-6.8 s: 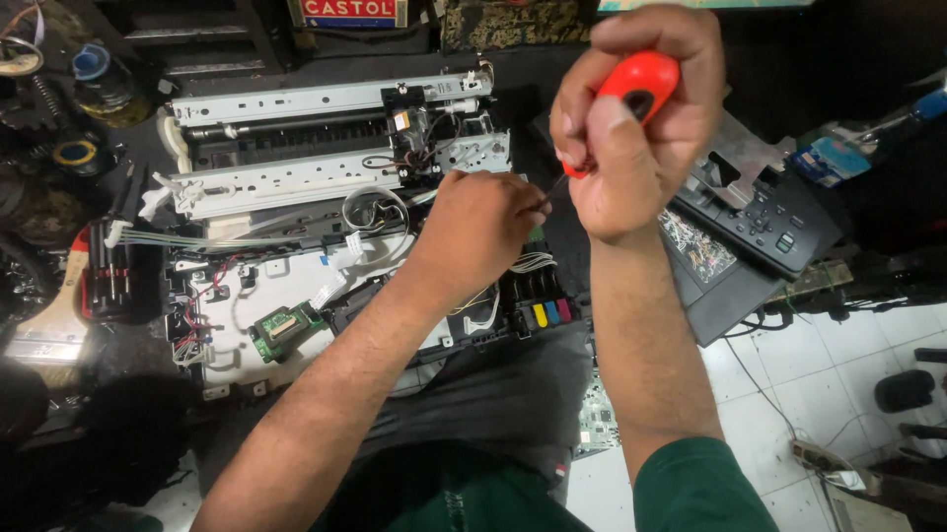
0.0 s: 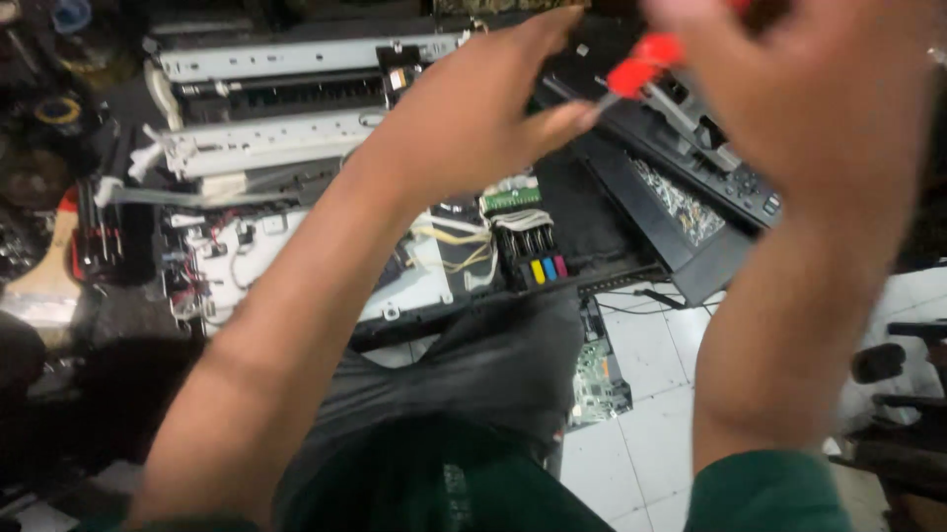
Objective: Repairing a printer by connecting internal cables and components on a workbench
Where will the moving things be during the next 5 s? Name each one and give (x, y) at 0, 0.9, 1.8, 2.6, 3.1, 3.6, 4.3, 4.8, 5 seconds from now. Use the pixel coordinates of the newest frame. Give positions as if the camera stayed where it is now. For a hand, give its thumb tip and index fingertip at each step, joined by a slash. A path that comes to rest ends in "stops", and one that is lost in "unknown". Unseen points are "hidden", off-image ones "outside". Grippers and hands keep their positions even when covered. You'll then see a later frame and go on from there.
black ink cartridge holder with colored tabs and green circuit board: (525, 239) (525, 239) (525, 237) (552, 197) (548, 190) (552, 198) (554, 202) stops
bundle of white ink tubes: (462, 244) (466, 238) (465, 240) (475, 186) (455, 174) (504, 193) (515, 217) (523, 234) (520, 252)
left hand: (586, 114)/(563, 48) (468, 269)/(467, 275) (489, 271)/(477, 280) (548, 255)/(505, 212) (553, 240)/(535, 196) (530, 237)/(508, 206) (514, 206)/(501, 210) (493, 224)/(500, 213) (497, 216)/(502, 206)

